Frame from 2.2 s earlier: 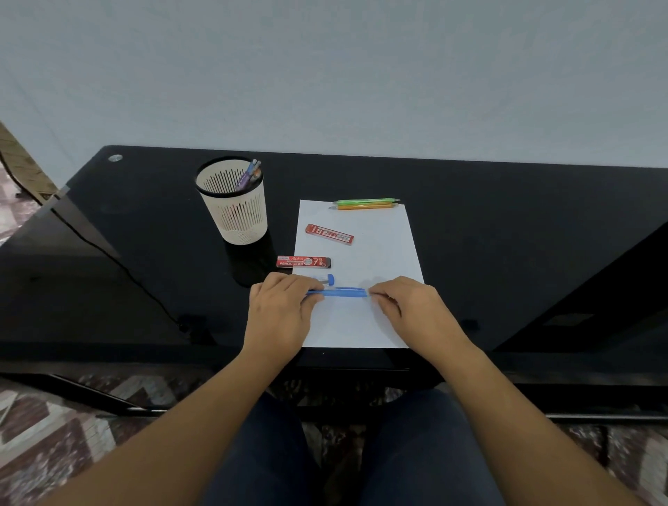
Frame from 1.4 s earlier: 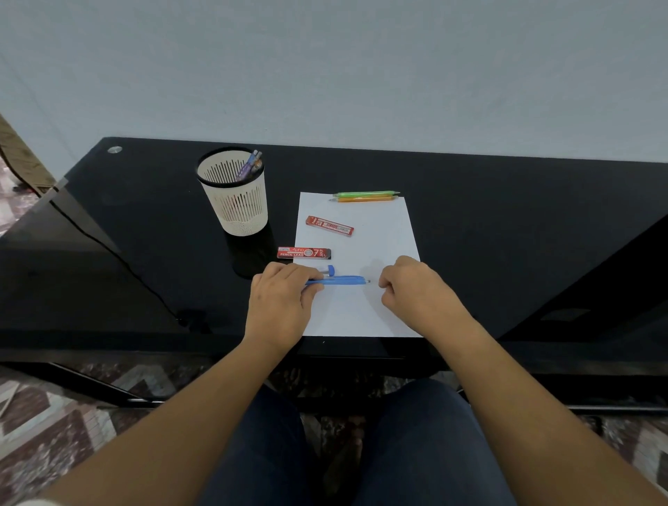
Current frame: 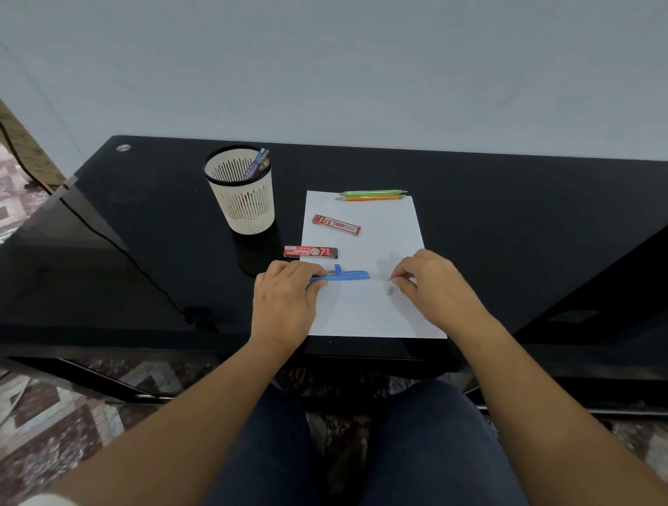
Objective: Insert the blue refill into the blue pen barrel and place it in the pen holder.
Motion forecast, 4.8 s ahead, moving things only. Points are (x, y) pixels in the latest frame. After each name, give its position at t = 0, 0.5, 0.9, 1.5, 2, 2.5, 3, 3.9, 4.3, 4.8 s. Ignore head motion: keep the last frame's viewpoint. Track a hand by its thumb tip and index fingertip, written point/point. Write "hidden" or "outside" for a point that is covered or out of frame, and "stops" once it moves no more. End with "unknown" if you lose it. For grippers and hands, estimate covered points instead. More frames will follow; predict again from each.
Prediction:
blue mechanical pencil: (335, 276) (339, 279) (344, 277) (344, 273) (353, 274) (345, 287) stops
clear lead case with blue cap: (330, 270) (330, 270) (330, 270) (330, 270) (330, 270) (330, 270) (323, 262) (355, 274) (350, 272) (356, 274)
left hand: (320, 281)/(319, 273) (323, 280)/(321, 273) (321, 274)/(313, 255) (318, 275)/(307, 246) (322, 277)/(319, 263) (330, 283)/(330, 277) (321, 265)/(316, 247) (340, 288)/(332, 274) (341, 288)/(332, 272) (346, 287)/(338, 273)
right hand: (399, 273)/(393, 274) (381, 273)/(376, 260) (350, 281)/(352, 274) (357, 281)/(359, 272) (374, 271)/(373, 268) (376, 277)/(366, 268) (410, 266)/(386, 255) (363, 278)/(358, 259) (376, 266)/(365, 254) (381, 267)/(370, 257)

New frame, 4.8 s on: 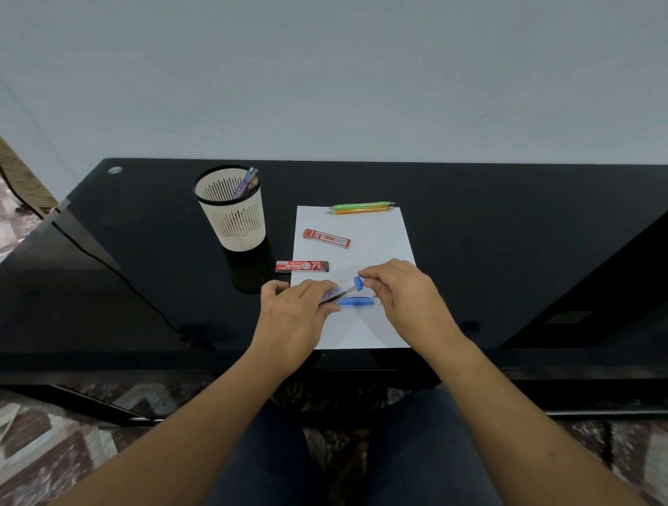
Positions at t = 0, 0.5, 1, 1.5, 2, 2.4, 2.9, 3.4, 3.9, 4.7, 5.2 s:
clear lead case with blue cap: (339, 291) (332, 279) (334, 281) (337, 282) (340, 282) (340, 281) (318, 276) (294, 270) (305, 269) hidden hidden
thin pencil lead: hidden hidden hidden hidden hidden (356, 291) (352, 287) (353, 276) (352, 285) (356, 291) (363, 291)
left hand: (337, 300)/(329, 287) (312, 288)/(317, 269) (305, 289)/(323, 257) (307, 287)/(328, 251) (305, 287)/(330, 260) (305, 292)/(326, 267) (294, 291)/(303, 271) (283, 278)/(280, 253) (279, 288)/(296, 245) (330, 285)/(335, 281) (340, 296)/(344, 293)
right hand: (371, 279)/(360, 270) (359, 289)/(355, 275) (352, 291)/(353, 286) (352, 294)/(354, 287) (354, 294)/(357, 285) (357, 294)/(357, 283) (366, 292)/(362, 290) (373, 284)/(371, 282) (373, 291)/(370, 289) (373, 292)/(370, 286) (361, 306)/(362, 298)

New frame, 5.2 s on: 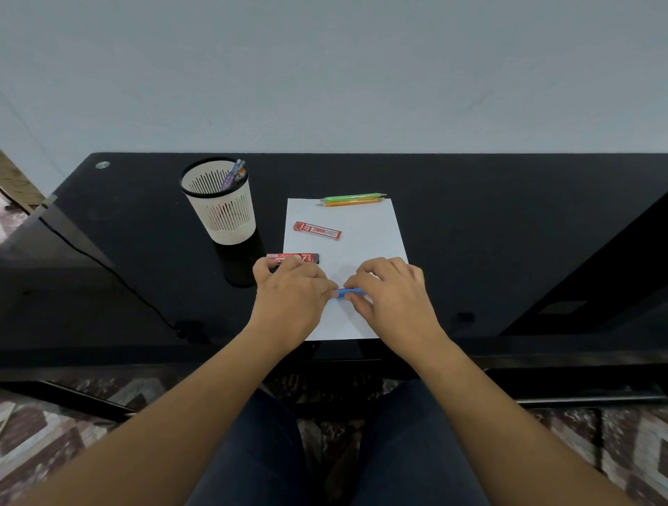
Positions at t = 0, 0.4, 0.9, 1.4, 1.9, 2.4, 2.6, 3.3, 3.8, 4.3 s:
blue mechanical pencil: (340, 292) (332, 293) (308, 284) (308, 288) (309, 288) stops
thin pencil lead: (353, 282) (359, 282) (356, 281) (354, 287) (356, 287) (356, 289) (356, 289) (357, 289) (355, 292) (354, 296)
left hand: (330, 287)/(334, 284) (323, 284)/(323, 271) (289, 278)/(295, 274) (290, 283)/(295, 275) (290, 286)/(296, 276) (289, 288)/(296, 276) (288, 287)/(296, 275) (290, 286)/(296, 277) (291, 292)/(295, 286) (293, 288)/(299, 277)
right hand: (351, 297)/(351, 289) (373, 284)/(373, 283) (372, 282)/(373, 283) (367, 284)/(368, 286) (371, 283)/(369, 283) (369, 283)/(366, 281) (371, 283)/(368, 282) (373, 285)/(368, 283) (366, 285)/(362, 282) (365, 287)/(360, 284)

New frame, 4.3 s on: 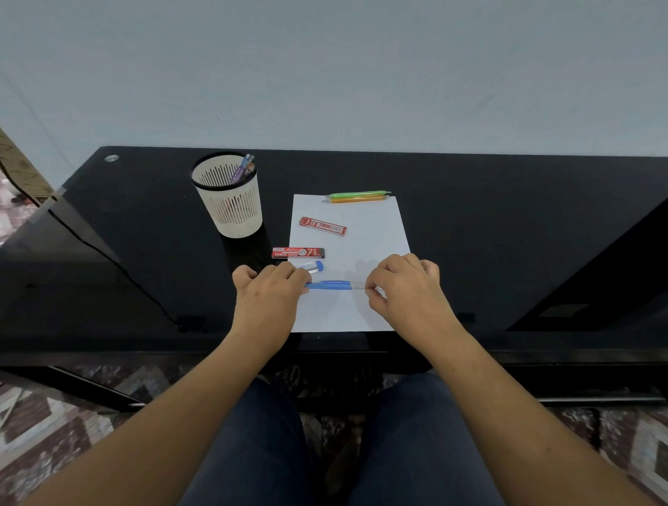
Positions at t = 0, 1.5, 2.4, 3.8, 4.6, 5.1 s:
blue mechanical pencil: (318, 285) (304, 261) (308, 274) (310, 280) stops
tiny pencil eraser plug: hidden (377, 287) hidden (347, 277) stops
left hand: (299, 281)/(305, 271) (295, 267)/(291, 260) (277, 286)/(289, 271) (282, 288)/(298, 271) (285, 280)/(298, 266) (288, 284)/(301, 268)
right hand: (370, 280)/(365, 278) (373, 283)/(379, 254) (364, 270)/(357, 259) (354, 276)/(341, 258) (373, 284)/(370, 269) (383, 282)/(378, 265)

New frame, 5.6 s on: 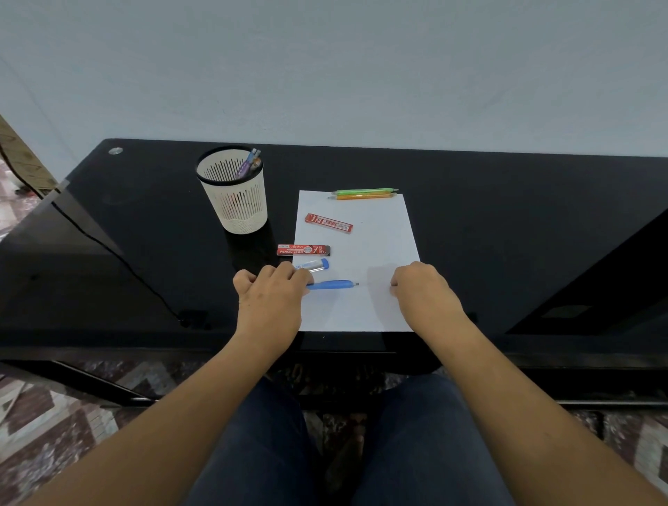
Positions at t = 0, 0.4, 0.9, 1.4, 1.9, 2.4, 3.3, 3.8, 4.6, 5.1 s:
blue mechanical pencil: (320, 285) (322, 284) (322, 286) (321, 284) (321, 284) (323, 286) (340, 284) (370, 263) (384, 240) (381, 207)
small silver pencil cap: hidden (366, 282) (363, 285) (361, 282) (361, 282) (361, 284) hidden hidden (397, 197) (394, 156)
left hand: (294, 284)/(309, 269) (298, 282)/(311, 267) (296, 285)/(311, 270) (298, 281)/(309, 271) (299, 279)/(310, 272) (302, 279)/(313, 272) (324, 280)/(331, 273) (300, 289)/(294, 277) (299, 291)/(298, 285) (299, 290)/(298, 283)
right hand: (410, 287)/(398, 288) (372, 278)/(368, 273) (370, 282)/(365, 279) (365, 283)/(361, 273) (363, 280)/(361, 273) (365, 284)/(360, 276) (360, 282)/(353, 261) (387, 262)/(384, 250) (383, 222)/(396, 189) (382, 177)/(393, 144)

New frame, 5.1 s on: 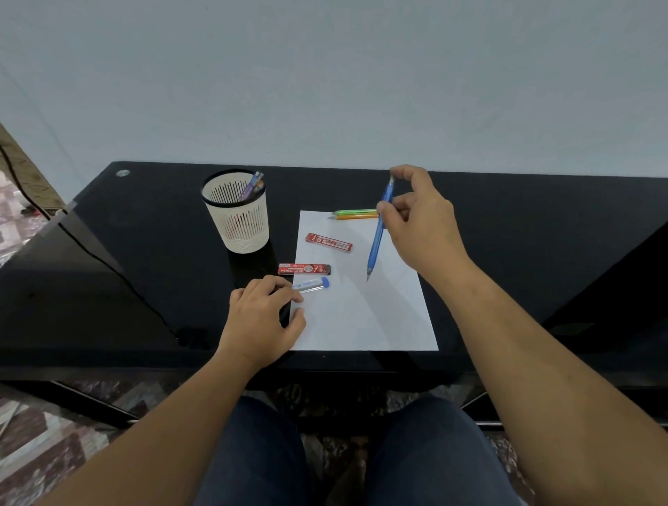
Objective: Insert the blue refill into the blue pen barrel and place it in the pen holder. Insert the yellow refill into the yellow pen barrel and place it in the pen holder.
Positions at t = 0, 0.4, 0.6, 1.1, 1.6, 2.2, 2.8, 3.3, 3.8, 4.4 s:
blue mechanical pencil: (380, 227) (376, 228) (375, 234) (374, 237) (381, 235) (307, 152) (235, 194) (247, 188) stops
small silver pencil cap: (391, 179) (388, 177) (382, 183) (385, 185) (394, 186) (345, 127) hidden hidden hidden hidden
left hand: (300, 309)/(299, 302) (299, 310)/(298, 301) (301, 309)/(299, 302) (300, 309)/(299, 301) (299, 308)/(296, 298) (222, 228)/(211, 214) (206, 222)/(196, 197) (254, 214)/(249, 199) (325, 271)/(328, 269) (335, 212)/(336, 205)
right hand: (380, 199)/(391, 168) (377, 201)/(386, 167) (373, 204)/(380, 175) (371, 209)/(382, 177) (380, 213)/(390, 172) (318, 140)/(337, 119) (248, 173)/(244, 166) (312, 200)/(309, 191) (375, 263)/(370, 260) (378, 211)/(372, 202)

